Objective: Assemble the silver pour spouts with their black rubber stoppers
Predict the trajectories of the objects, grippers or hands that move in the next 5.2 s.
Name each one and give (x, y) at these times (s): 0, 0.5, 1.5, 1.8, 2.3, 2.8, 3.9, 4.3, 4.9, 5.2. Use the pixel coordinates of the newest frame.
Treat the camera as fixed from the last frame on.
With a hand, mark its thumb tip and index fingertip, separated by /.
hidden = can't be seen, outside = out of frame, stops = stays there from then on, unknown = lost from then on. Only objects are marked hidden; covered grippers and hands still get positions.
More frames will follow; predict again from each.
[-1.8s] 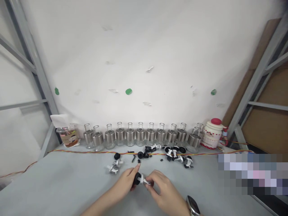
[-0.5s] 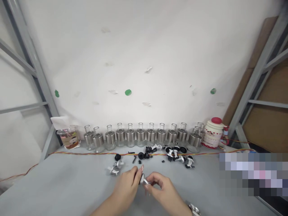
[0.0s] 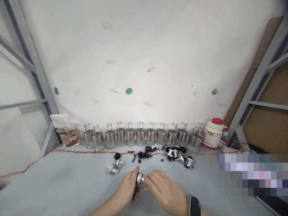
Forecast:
silver pour spout with black stopper: (141, 180) (144, 185) (142, 179) (142, 182) (142, 184) (143, 178) (142, 168) (143, 170) (143, 177) (144, 178)
small black spout cap: (162, 160) (162, 160) (162, 160) (162, 160) (162, 160) (162, 160) (157, 162) (156, 163) (149, 172) (151, 170)
left hand: (140, 165)/(141, 182) (142, 171)/(146, 190) (141, 162)/(139, 182) (142, 165)/(140, 183) (142, 169)/(142, 188) (140, 167)/(142, 180) (145, 167)/(144, 170) (142, 164)/(143, 173) (141, 163)/(148, 184) (143, 164)/(148, 186)
right hand: (147, 186)/(142, 179) (148, 187)/(149, 188) (146, 186)/(147, 180) (146, 188)/(147, 185) (150, 188)/(146, 184) (147, 179)/(152, 193) (161, 159)/(162, 162) (157, 161)/(157, 165) (151, 171)/(152, 174) (151, 171)/(151, 169)

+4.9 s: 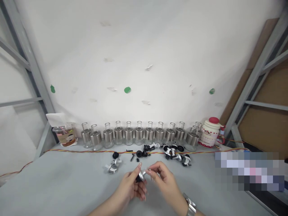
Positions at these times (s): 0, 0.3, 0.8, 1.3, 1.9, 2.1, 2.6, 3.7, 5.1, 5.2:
silver pour spout with black stopper: (141, 176) (142, 177) (145, 181) (146, 182) (144, 177) (142, 176) (144, 178) (146, 178) stops
left hand: (139, 162)/(146, 183) (141, 163)/(146, 184) (143, 167)/(150, 187) (144, 168)/(153, 187) (143, 165)/(148, 183) (141, 163)/(145, 182) (145, 167)/(147, 181) (145, 166)/(147, 181) (147, 169)/(145, 179) (147, 169)/(145, 179)
right hand: (149, 170)/(150, 173) (149, 170)/(149, 168) (150, 169)/(150, 177) (153, 166)/(151, 175) (149, 164)/(146, 170) (153, 160)/(149, 161) (157, 147)/(152, 142) (154, 151)/(154, 151) (158, 151)/(156, 152) (158, 151)/(156, 152)

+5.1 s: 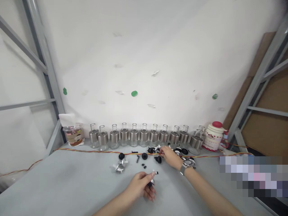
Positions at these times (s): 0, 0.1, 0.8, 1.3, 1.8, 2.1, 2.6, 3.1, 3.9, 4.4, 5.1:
silver pour spout with black stopper: (152, 181) (152, 181) (152, 181) (149, 174) (146, 172) (146, 172) (147, 174) (150, 180) (150, 182) (152, 179) (152, 182)
small black spout cap: (157, 173) (157, 173) (157, 173) (154, 169) (149, 165) (150, 166) (151, 168) hidden hidden hidden hidden
black spout lever: hidden hidden hidden (163, 158) (160, 162) (158, 164) (157, 163) (154, 177) (154, 180) (153, 178) (155, 181)
left hand: (153, 170)/(151, 180) (153, 170)/(151, 179) (154, 171)/(152, 180) (156, 176)/(149, 173) (151, 173)/(150, 173) (149, 173)/(150, 174) (151, 175)/(152, 176) (155, 181)/(156, 184) (155, 181)/(154, 188) (153, 179)/(154, 188) (152, 174)/(154, 185)
right hand: (163, 154)/(160, 154) (162, 153)/(160, 154) (162, 153)/(158, 153) (164, 155)/(165, 157) (162, 161)/(162, 163) (159, 163)/(159, 167) (162, 162)/(161, 161) (159, 170)/(159, 170) (160, 172)/(160, 172) (157, 173)/(158, 173) (158, 177)/(153, 168)

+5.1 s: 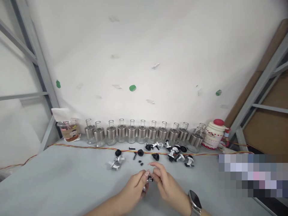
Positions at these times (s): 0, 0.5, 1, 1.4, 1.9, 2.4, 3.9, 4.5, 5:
left hand: (148, 172)/(150, 183) (147, 174)/(148, 185) (148, 183)/(150, 184) (149, 185)/(150, 185) (148, 183)/(149, 184) stops
right hand: (155, 175)/(150, 166) (156, 175)/(149, 165) (156, 180)/(150, 178) (157, 181)/(151, 179) (157, 179)/(152, 180) (156, 180)/(151, 181) (159, 179)/(152, 179) (159, 180)/(151, 181) (160, 179)/(152, 178)

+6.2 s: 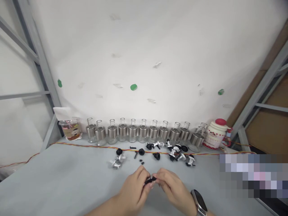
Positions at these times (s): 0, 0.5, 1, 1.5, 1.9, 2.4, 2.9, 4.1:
silver pour spout with black stopper: (148, 179) (146, 182) (139, 176) (138, 172) (137, 175) (138, 175) (138, 173) (141, 187)
black spout lever: (151, 180) (150, 181) (148, 175) (146, 171) (146, 173) (147, 175) (146, 172) (147, 182)
left hand: (150, 184)/(152, 184) (149, 185)/(149, 186) (149, 169)/(144, 181) (147, 165)/(141, 174) (150, 171)/(143, 180) (148, 169)/(141, 178) (147, 164)/(141, 176) (146, 172)/(147, 187)
right hand: (160, 180)/(153, 179) (160, 181)/(152, 180) (156, 180)/(148, 173) (157, 175)/(150, 163) (150, 185)/(149, 175) (149, 187)/(148, 177) (146, 182)/(149, 179) (151, 181)/(150, 187)

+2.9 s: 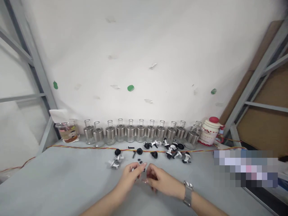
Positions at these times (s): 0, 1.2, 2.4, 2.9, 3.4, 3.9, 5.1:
silver pour spout with black stopper: (137, 172) (140, 185) (146, 187) (146, 188) (136, 184) (133, 182) (134, 185)
black spout lever: (144, 170) (145, 180) (149, 186) (149, 185) (148, 183) hidden (138, 185)
left hand: (145, 163)/(139, 175) (144, 170)/(146, 184) (147, 179)/(145, 194) (147, 181)/(146, 196) (148, 177)/(142, 190) (146, 178)/(138, 187) (147, 181)/(137, 186)
right hand: (144, 180)/(147, 177) (149, 179)/(148, 185) (151, 184)/(151, 192) (150, 183)/(154, 194) (149, 184)/(150, 193) (148, 190)/(147, 187) (153, 180)/(146, 167)

